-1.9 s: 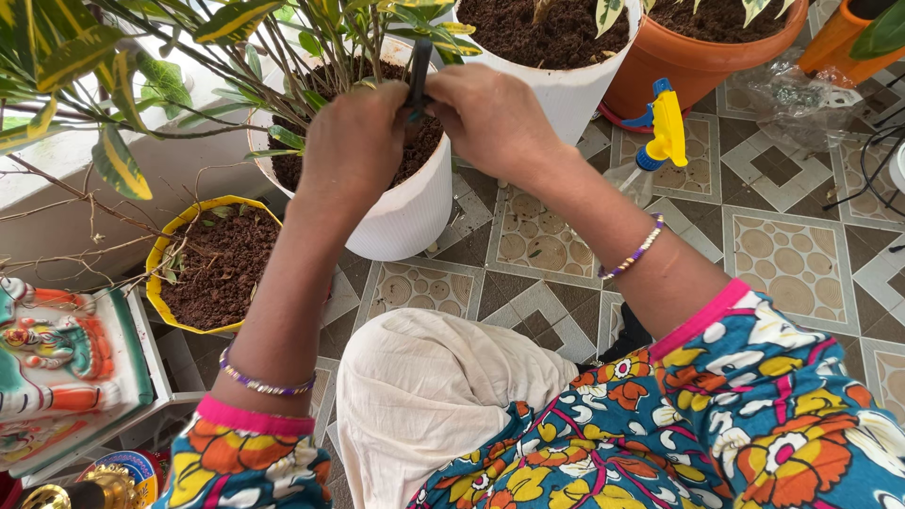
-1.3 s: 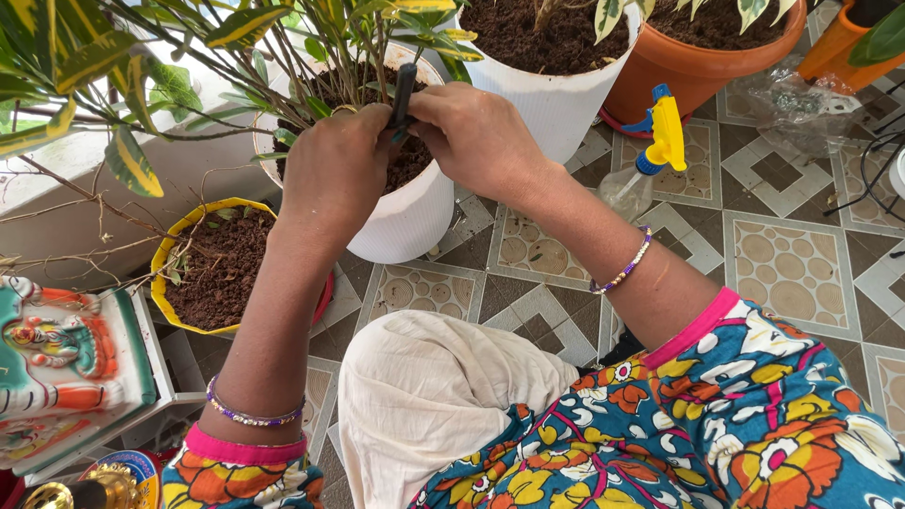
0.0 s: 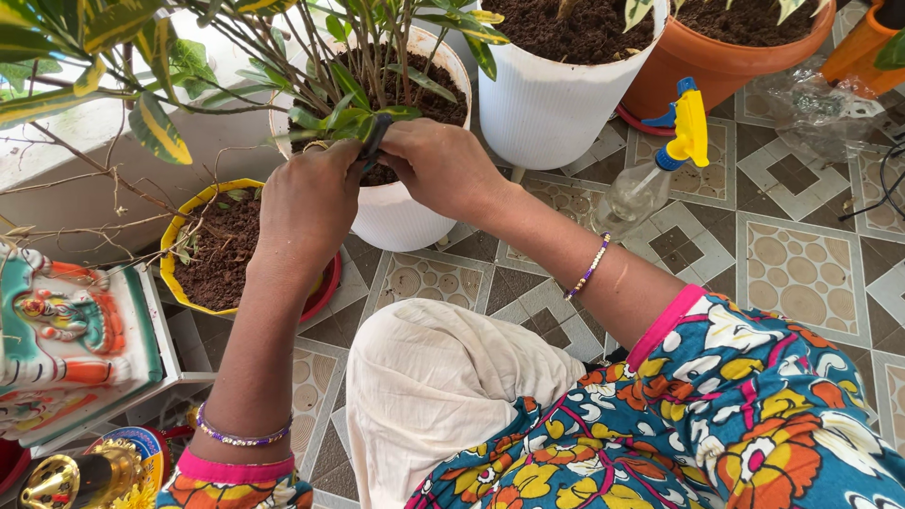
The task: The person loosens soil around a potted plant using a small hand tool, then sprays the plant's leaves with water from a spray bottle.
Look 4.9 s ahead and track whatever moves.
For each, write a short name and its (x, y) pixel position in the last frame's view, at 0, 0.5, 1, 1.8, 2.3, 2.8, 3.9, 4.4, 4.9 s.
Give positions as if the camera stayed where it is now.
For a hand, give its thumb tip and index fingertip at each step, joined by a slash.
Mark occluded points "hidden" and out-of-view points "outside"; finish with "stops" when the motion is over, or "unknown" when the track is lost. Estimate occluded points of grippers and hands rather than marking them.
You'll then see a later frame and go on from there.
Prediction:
small dark-handled garden hand tool: (372, 143) (334, 140) (308, 137) (353, 166) (380, 144) (398, 125) (436, 117) (450, 123) (471, 125)
left hand: (360, 161)/(357, 150) (322, 151)/(318, 147) (297, 148)/(300, 120) (341, 173)/(336, 160) (367, 172)/(365, 151) (386, 158)/(382, 135) (421, 140)/(419, 117) (433, 140)/(434, 120) (453, 136)/(454, 121)
right hand: (380, 160)/(367, 139) (354, 144)/(331, 127) (335, 127)/(310, 108) (369, 165)/(350, 150) (402, 157)/(392, 141) (424, 142)/(412, 127) (455, 130)/(453, 118) (473, 128)/(457, 116) (490, 128)/(471, 110)

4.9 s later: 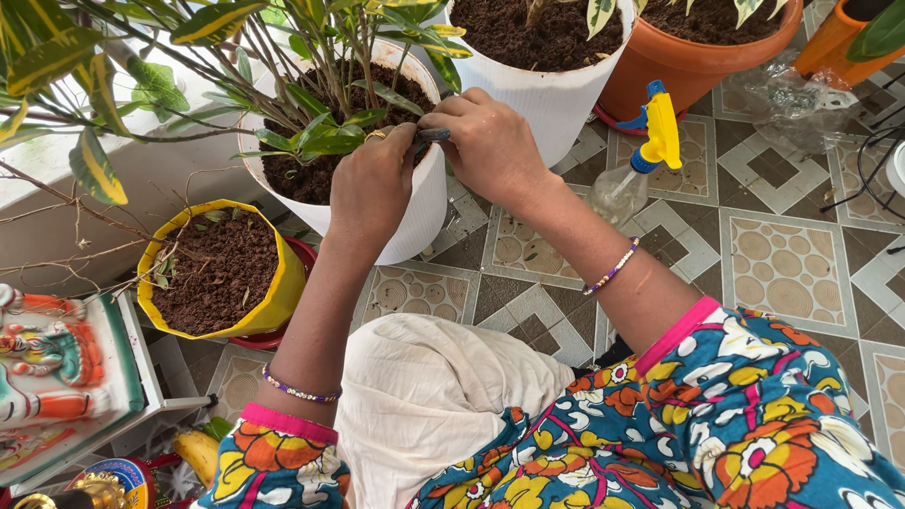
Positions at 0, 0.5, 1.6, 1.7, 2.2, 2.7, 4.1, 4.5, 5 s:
small dark-handled garden hand tool: (428, 137) (428, 109) (432, 96) (432, 95) (437, 89) (411, 97) (381, 111) (379, 142) (321, 168)
left hand: (411, 149)/(411, 133) (411, 120)/(408, 121) (399, 110)/(401, 111) (402, 105)/(402, 108) (406, 115)/(408, 105) (398, 114)/(398, 104) (360, 141)/(355, 135) (362, 159)/(359, 146) (307, 177)/(311, 155)
right hand: (447, 139)/(426, 122) (449, 115)/(431, 102) (438, 101)/(426, 84) (435, 101)/(426, 83) (440, 97)/(430, 84) (432, 105)/(423, 95) (405, 126)/(400, 121) (388, 150)/(378, 141) (351, 151)/(335, 145)

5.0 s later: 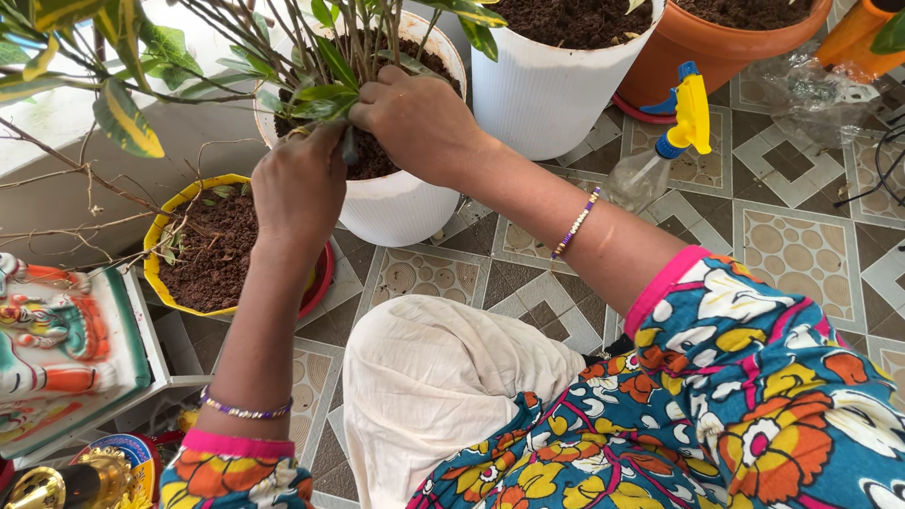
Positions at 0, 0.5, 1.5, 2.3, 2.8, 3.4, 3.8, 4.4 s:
small dark-handled garden hand tool: (349, 141) (357, 114) (326, 119) (301, 130) (265, 118) (292, 109) (286, 86) (282, 104)
left hand: (335, 150)/(339, 127) (348, 132)/(339, 135) (324, 135)/(313, 137) (297, 139)/(303, 122) (269, 129)/(272, 113) (289, 125)/(284, 126) (288, 120)/(279, 116) (274, 111)/(266, 109)
right hand: (380, 124)/(365, 117) (380, 117)/(378, 107) (355, 130)/(357, 115) (340, 127)/(330, 122) (309, 123)/(301, 115) (333, 114)/(325, 110) (329, 120)/(324, 106) (313, 94)/(311, 88)

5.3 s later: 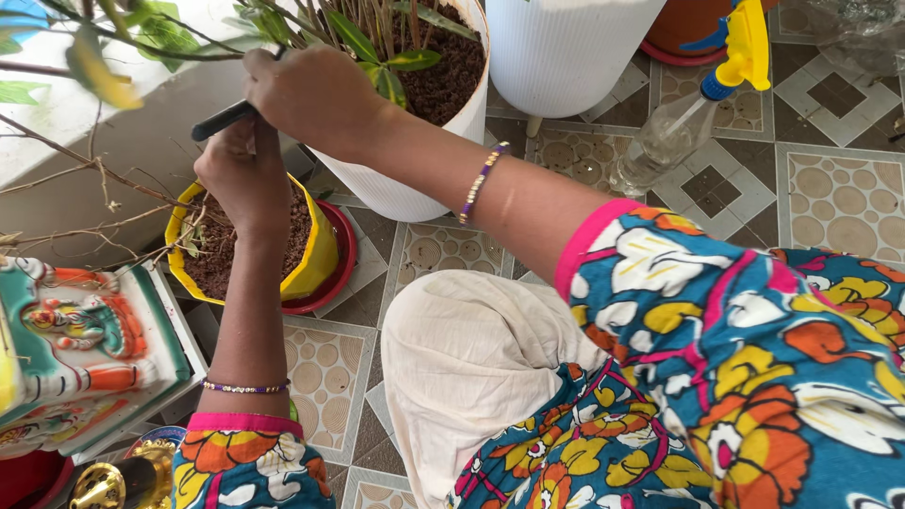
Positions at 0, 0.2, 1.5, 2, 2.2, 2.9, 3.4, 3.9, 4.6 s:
small dark-handled garden hand tool: (231, 119) (234, 125) (358, 127) (324, 147) (314, 151) (381, 202) (371, 146) (332, 140) (358, 120)
left hand: (261, 113)/(260, 114) (265, 111)/(266, 114) (338, 145)/(343, 120) (313, 166)/(316, 138) (304, 161)/(306, 140) (339, 212)/(347, 204) (341, 164)/(344, 163) (320, 151)/(327, 129) (347, 148)/(352, 125)
right hand: (276, 95)/(282, 94) (276, 95)/(281, 92) (451, 132)/(429, 97) (385, 158)/(358, 121) (373, 171)/(342, 134) (400, 213)/(381, 200) (387, 167)/(362, 113) (414, 186)/(404, 146) (384, 145)/(371, 116)

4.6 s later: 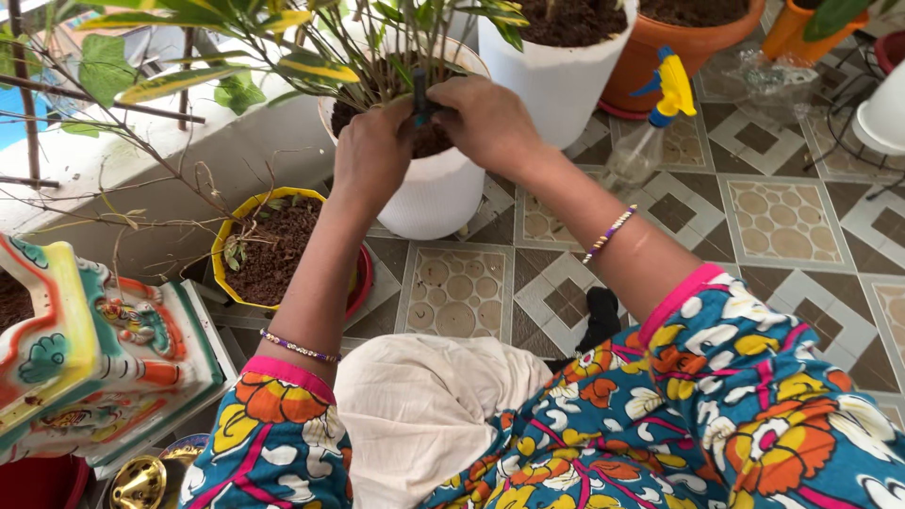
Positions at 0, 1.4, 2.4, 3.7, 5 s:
small dark-handled garden hand tool: (420, 99) (464, 69) (405, 100) (379, 121) (440, 58)
left hand: (409, 123)/(413, 106) (449, 95)/(453, 90) (394, 101)/(395, 97) (361, 130)/(366, 135) (415, 90)/(423, 87)
right hand: (440, 119)/(431, 95) (480, 89)/(480, 81) (430, 95)/(414, 84) (393, 133)/(390, 122) (446, 92)/(441, 78)

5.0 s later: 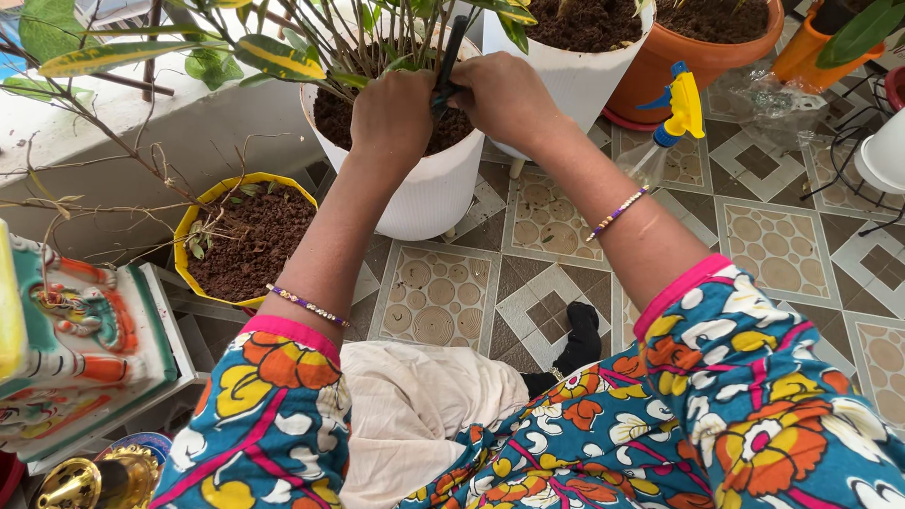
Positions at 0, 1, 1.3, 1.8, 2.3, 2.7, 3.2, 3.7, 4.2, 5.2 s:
small dark-handled garden hand tool: (448, 64) (464, 71) (466, 32) (474, 57) (489, 18) (482, 56) (496, 19) (490, 42) (473, 72) (455, 95)
left hand: (419, 95)/(427, 93) (433, 95)/(441, 92) (440, 47)/(444, 44) (447, 83)/(450, 84) (453, 50)/(460, 47) (454, 78)/(455, 76) (460, 56)/(462, 54) (460, 63)/(458, 60) (443, 89)/(446, 89) (417, 105)/(420, 104)
right hand: (452, 102)/(447, 86) (471, 98)/(465, 87) (477, 48)/(479, 38) (478, 83)/(484, 79) (496, 36)/(495, 35) (491, 69)/(490, 70) (494, 39)/(489, 35) (490, 56)/(489, 56) (476, 88)/(478, 84) (447, 100)/(450, 97)

